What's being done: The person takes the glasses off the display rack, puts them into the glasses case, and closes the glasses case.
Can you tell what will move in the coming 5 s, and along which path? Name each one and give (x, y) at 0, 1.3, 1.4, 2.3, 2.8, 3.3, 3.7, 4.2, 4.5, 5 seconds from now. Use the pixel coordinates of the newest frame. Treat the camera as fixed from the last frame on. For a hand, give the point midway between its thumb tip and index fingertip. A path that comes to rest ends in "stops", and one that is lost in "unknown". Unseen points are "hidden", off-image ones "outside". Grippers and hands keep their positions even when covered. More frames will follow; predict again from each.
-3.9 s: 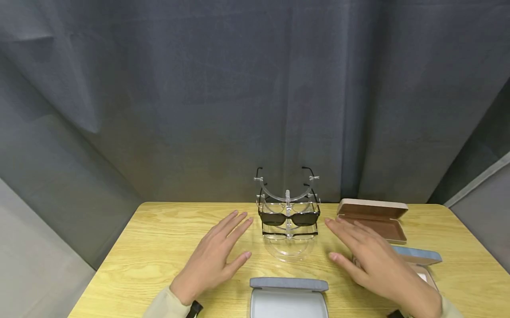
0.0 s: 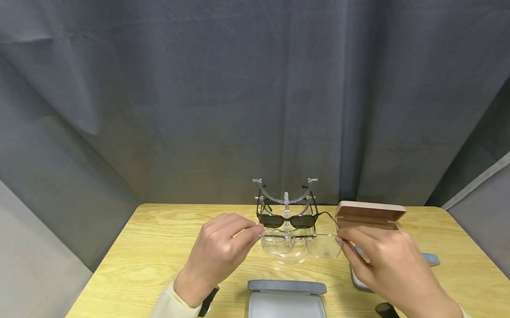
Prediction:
thin metal-frame clear glasses: (301, 240) (290, 254) (289, 253) (288, 254) (285, 260) (287, 263) (290, 267) (286, 284) (289, 295) (288, 304)
left hand: (270, 229) (264, 238) (263, 238) (260, 242) (265, 253) (266, 256) (265, 257) (260, 279) (263, 292) (263, 298)
right hand: (344, 240) (332, 262) (331, 261) (330, 263) (327, 265) (329, 268) (334, 275) (327, 286) (329, 294) (327, 303)

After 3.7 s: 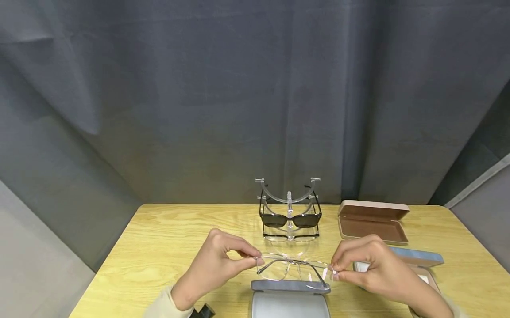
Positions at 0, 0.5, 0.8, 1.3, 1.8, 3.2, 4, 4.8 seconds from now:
thin metal-frame clear glasses: (294, 267) (291, 284) (293, 295) (293, 305) (290, 305) stops
left hand: (269, 257) (263, 279) (267, 292) (266, 299) (260, 298) (261, 301) (268, 277) (270, 272)
right hand: (339, 275) (332, 286) (333, 294) (332, 303) (330, 306) (326, 303) (323, 280) (321, 277)

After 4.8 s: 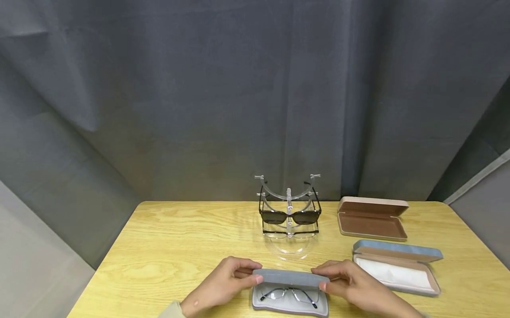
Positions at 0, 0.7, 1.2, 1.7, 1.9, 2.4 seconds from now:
left hand: (270, 269) (269, 288) (266, 267) (260, 221) (261, 208) (269, 210)
right hand: (321, 274) (319, 291) (324, 274) (334, 226) (334, 212) (326, 209)

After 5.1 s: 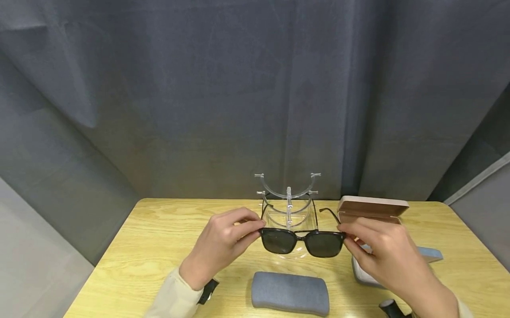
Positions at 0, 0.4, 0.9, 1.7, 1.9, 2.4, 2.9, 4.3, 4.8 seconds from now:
black sunglasses: (301, 239) (304, 243) (303, 243) (299, 243) (298, 244) (297, 243) (298, 245) (299, 253) (303, 253)
left hand: (270, 226) (272, 228) (273, 229) (269, 227) (268, 227) (267, 229) (269, 230) (270, 238) (272, 242)
right hand: (345, 233) (348, 234) (348, 238) (344, 240) (342, 242) (339, 235) (342, 240) (343, 249) (343, 243)

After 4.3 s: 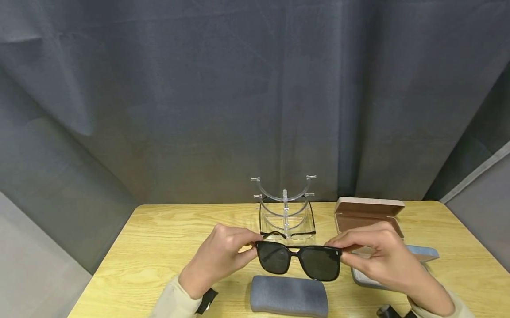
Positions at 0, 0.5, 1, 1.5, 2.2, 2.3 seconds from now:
black sunglasses: (296, 255) (300, 255) (301, 254) (295, 253) (312, 255) (317, 255)
left hand: (267, 240) (269, 245) (265, 245) (263, 244) (280, 240) (285, 240)
right hand: (338, 250) (339, 244) (337, 239) (329, 245) (351, 253) (356, 253)

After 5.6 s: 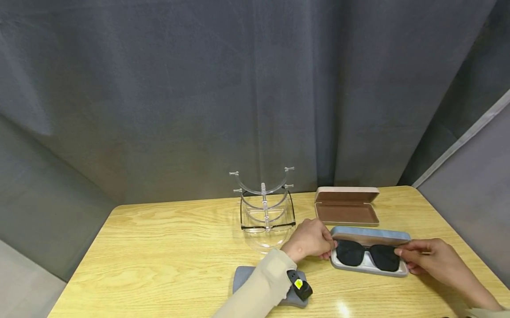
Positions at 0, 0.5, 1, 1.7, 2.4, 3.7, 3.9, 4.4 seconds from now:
light blue glasses case: (370, 250) (370, 250) (370, 251) (371, 257) (371, 258) (384, 256) stops
left hand: (339, 246) (339, 243) (343, 224) (342, 247) (347, 248) (248, 224) stops
right hand: (400, 250) (404, 249) (408, 236) (401, 247) (402, 250) (307, 219) (303, 218) (301, 221)

